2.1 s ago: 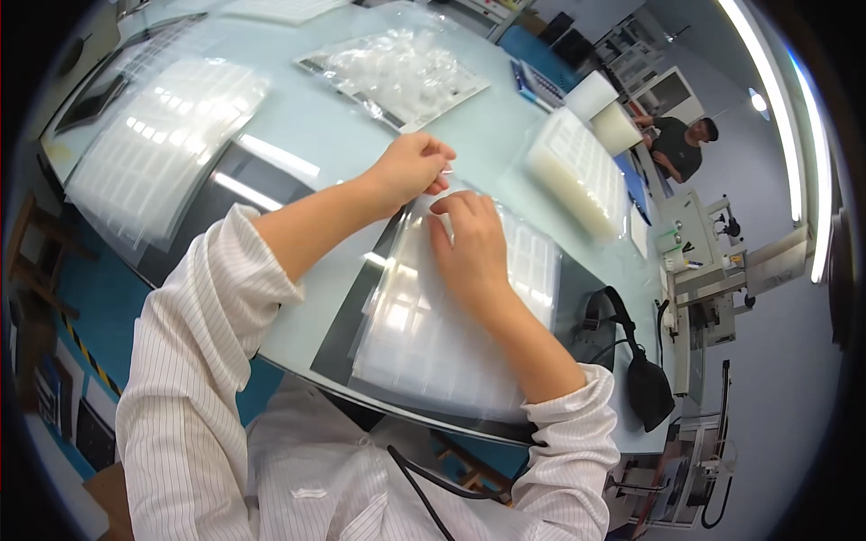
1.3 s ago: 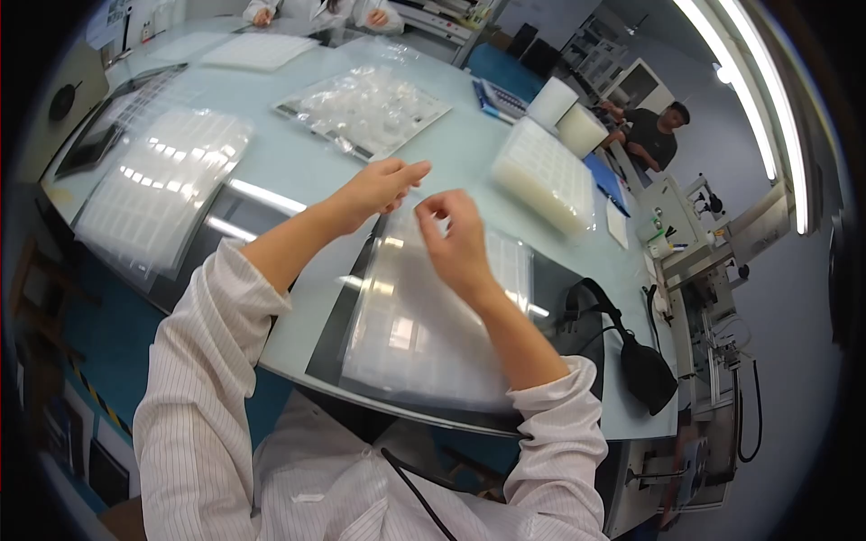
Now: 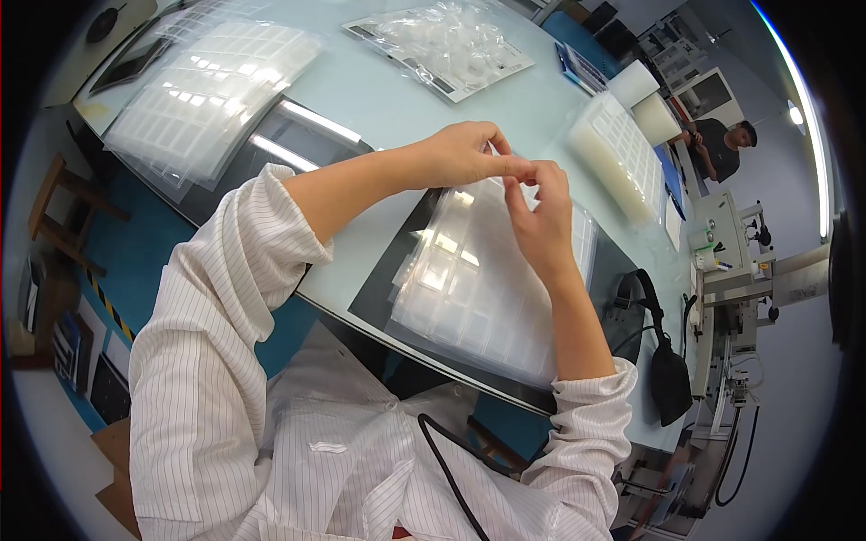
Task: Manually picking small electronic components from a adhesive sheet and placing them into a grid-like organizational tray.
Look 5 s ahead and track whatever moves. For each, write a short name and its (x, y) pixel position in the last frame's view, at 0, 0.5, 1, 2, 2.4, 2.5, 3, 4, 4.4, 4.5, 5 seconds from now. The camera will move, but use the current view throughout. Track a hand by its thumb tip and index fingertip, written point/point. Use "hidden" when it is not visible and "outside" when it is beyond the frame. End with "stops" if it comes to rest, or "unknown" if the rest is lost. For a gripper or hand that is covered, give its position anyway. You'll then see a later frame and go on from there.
bunch of small clear plastic film pieces: (489, 149) (491, 150) (500, 158) (494, 161) (492, 166) (491, 167) (494, 166) (516, 176) (517, 179) (519, 180) (538, 196)
left hand: (516, 158)/(503, 158) (527, 166)/(511, 168) (498, 164)/(515, 169) (522, 175)/(517, 181) (503, 178)/(514, 175) (504, 179)/(515, 176) (512, 181)/(516, 175) (539, 191)/(532, 190) (544, 197)/(539, 187) (542, 199)/(539, 189) (561, 222)/(548, 206)
right hand: (509, 182)/(517, 178) (520, 175)/(520, 165) (524, 200)/(526, 195) (542, 203)/(539, 197) (537, 214)/(540, 211) (536, 215)/(537, 210) (536, 210)/(539, 206) (549, 227)/(553, 221) (552, 225)/(555, 218) (551, 225)/(555, 218) (572, 221)/(569, 217)

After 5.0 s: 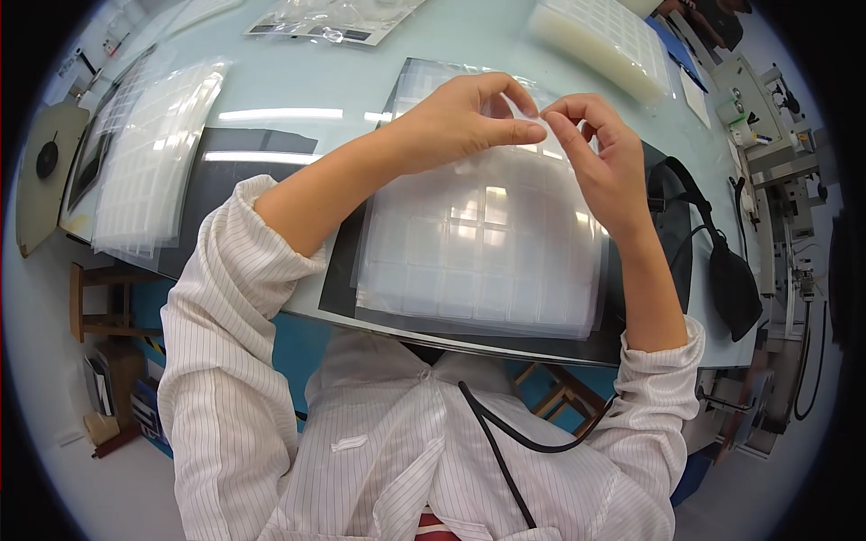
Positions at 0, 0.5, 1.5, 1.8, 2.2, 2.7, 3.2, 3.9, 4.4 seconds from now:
bunch of small clear plastic film pieces: (501, 107) (512, 102) (533, 121) (524, 111) (523, 121) (520, 109) (525, 119) (527, 119) (521, 136)
left hand: (537, 129)/(521, 114) (536, 118)/(540, 115) (568, 141)/(550, 132) (553, 129)/(548, 127) (540, 100)/(540, 110) (546, 123)/(550, 114) (570, 133)/(563, 145) (580, 139)/(550, 141) (566, 156)/(546, 159)
right hand: (554, 123)/(550, 119) (561, 142)/(563, 132) (578, 138)/(575, 131) (580, 149)/(581, 139) (581, 150)/(584, 144) (581, 145)/(585, 138) (588, 175)/(587, 168) (585, 178)/(590, 167) (584, 214)/(586, 204)

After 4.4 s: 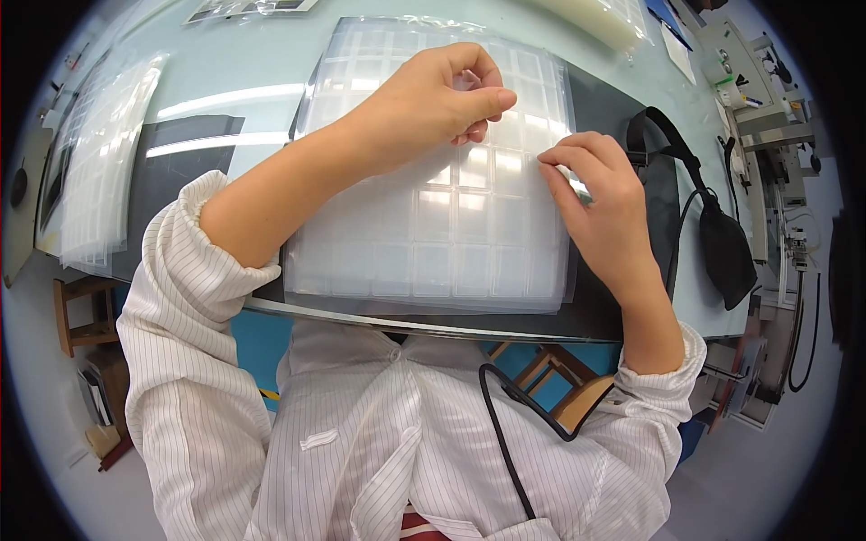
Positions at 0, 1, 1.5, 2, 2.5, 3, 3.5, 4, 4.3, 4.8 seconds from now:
bunch of small clear plastic film pieces: (467, 83) (464, 76) (427, 60) (471, 88) (447, 68) (424, 51) (425, 60) (437, 61) (441, 63) (453, 78)
left hand: (522, 101)/(499, 107) (514, 83)/(504, 105) (448, 63)/(471, 72) (522, 113)/(500, 107) (440, 47)/(446, 61) (466, 57)/(466, 69) (467, 74)/(460, 83) (463, 81)/(470, 82) (461, 80)/(468, 82) (494, 108)/(481, 108)
right hand: (552, 168)/(553, 157) (534, 106)/(533, 98) (521, 121)/(520, 109) (523, 110)/(525, 97) (493, 113)/(493, 104) (491, 110)/(494, 98) (500, 158)/(496, 146) (495, 159)/(496, 146) (494, 158)/(493, 144) (507, 147)/(509, 134)

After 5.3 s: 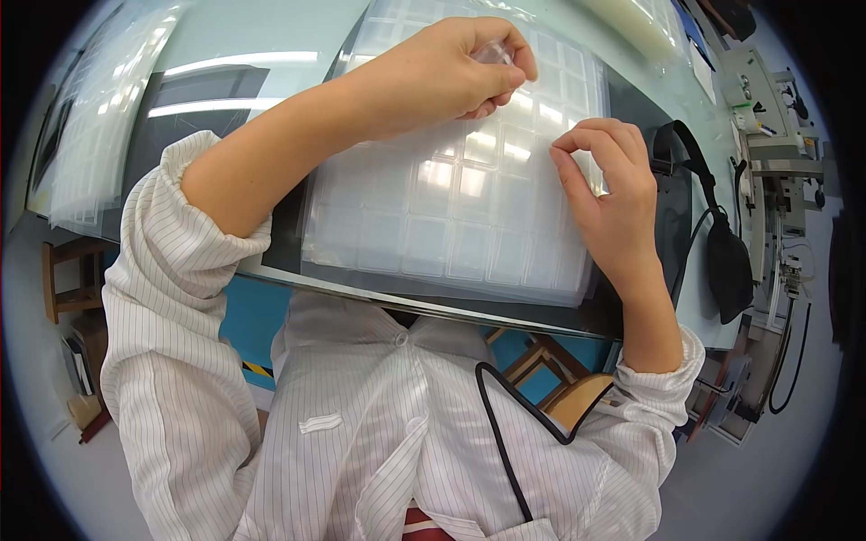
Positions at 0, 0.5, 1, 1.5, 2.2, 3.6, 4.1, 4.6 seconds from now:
bunch of small clear plastic film pieces: (492, 55) (497, 55) (427, 18) (416, 9) outside outside (436, 10) outside
left hand: (525, 81)/(522, 85) (554, 95)/(521, 98) (473, 30)/(475, 48) (453, 40)/(471, 45) (446, 2)/(442, 18) outside/(436, 2) (477, 24)/(457, 40) outside/(417, 0)
right hand: (562, 155)/(564, 140) (569, 147)/(574, 134) (512, 96)/(509, 83) (516, 98)/(519, 84) (485, 86)/(487, 73) (459, 79)/(458, 67) (485, 22)/(480, 19) (435, 73)/(436, 64)

